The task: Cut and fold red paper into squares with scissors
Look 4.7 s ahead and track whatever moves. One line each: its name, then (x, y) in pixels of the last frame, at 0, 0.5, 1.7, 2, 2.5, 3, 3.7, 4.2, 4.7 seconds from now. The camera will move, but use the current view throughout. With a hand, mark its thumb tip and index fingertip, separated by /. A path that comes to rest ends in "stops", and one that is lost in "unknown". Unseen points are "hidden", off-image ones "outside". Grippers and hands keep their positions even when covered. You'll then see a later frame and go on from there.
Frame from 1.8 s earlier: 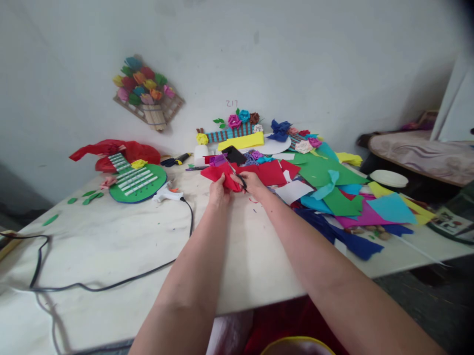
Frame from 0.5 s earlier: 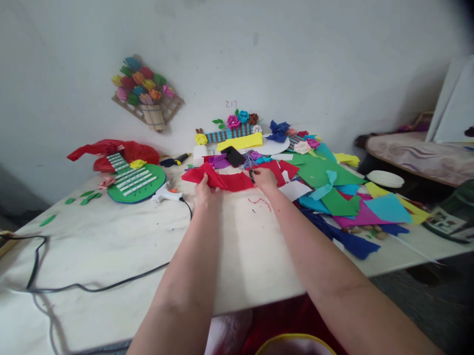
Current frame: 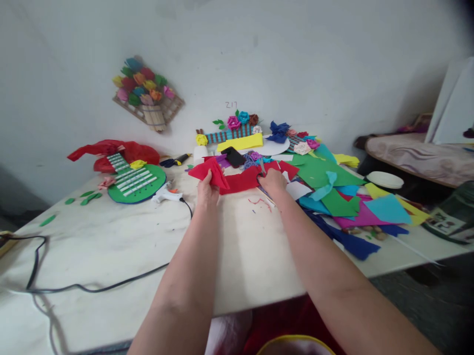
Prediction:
red paper square: (209, 173) (214, 173) (235, 172) (233, 172) (235, 173) (237, 172) (234, 179) stops
left hand: (210, 170)/(211, 165) (218, 170)/(218, 166) (223, 166)/(234, 169) (223, 166)/(235, 171) (228, 177)/(228, 174) (228, 177)/(230, 174) (225, 173)/(224, 174) (220, 171)/(219, 177) (209, 172)/(212, 175)
right hand: (260, 177)/(266, 175) (257, 177)/(259, 176) (243, 179)/(242, 181) (245, 178)/(244, 179) (242, 176)/(246, 181) (243, 175)/(247, 176) (242, 180)/(245, 179) stops

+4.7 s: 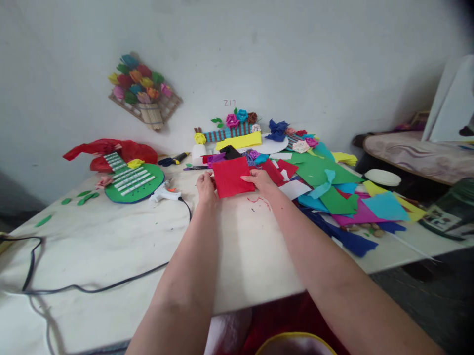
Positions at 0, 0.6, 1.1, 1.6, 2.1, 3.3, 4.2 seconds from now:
red paper square: (233, 177) (236, 173) (240, 170) (247, 158) (256, 153) (234, 160) (217, 161)
left hand: (208, 171)/(211, 174) (210, 162)/(218, 169) (209, 161)/(211, 173) (236, 179)/(233, 183) (251, 193)/(252, 189) (231, 164)/(229, 160) (215, 166)/(215, 162)
right hand: (241, 178)/(245, 176) (245, 175)/(246, 173) (249, 171)/(251, 170) (255, 165)/(255, 162) (263, 161)/(265, 160) (251, 165)/(248, 162) (257, 161)/(259, 164)

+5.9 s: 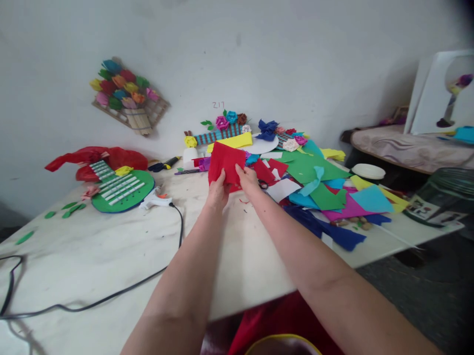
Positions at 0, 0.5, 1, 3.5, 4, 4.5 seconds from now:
red paper square: (227, 164) (229, 167) (240, 162) (221, 174) stops
left hand: (226, 170)/(225, 166) (217, 172)/(217, 177) (213, 184)/(206, 189) unknown
right hand: (236, 164)/(235, 171) (237, 167)/(245, 177) (249, 164)/(250, 171) (229, 173)/(230, 177) stops

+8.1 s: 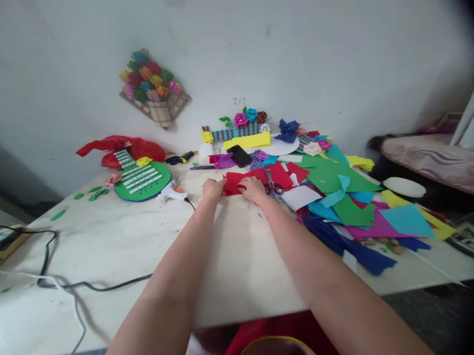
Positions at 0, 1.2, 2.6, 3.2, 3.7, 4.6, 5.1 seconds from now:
left hand: (227, 180)/(221, 185) (223, 186)/(215, 188) (221, 188)/(222, 185) (218, 196)/(223, 187) (216, 189)/(223, 186) (221, 190)/(221, 187) (223, 193)/(220, 189)
right hand: (239, 189)/(237, 186) (249, 176)/(249, 176) (242, 181)/(243, 182) (244, 174)/(245, 174) (241, 182)/(243, 181) stops

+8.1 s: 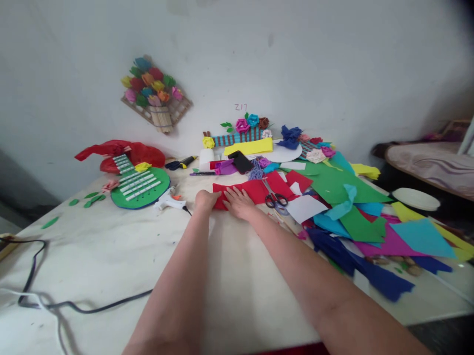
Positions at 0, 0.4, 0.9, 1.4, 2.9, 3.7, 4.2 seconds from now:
red paper square: (225, 194) (224, 195) (224, 188) (224, 187) (228, 184) (224, 186) (224, 185)
left hand: (220, 195)/(213, 199) (221, 194)/(214, 197) (224, 192)/(214, 189) unknown

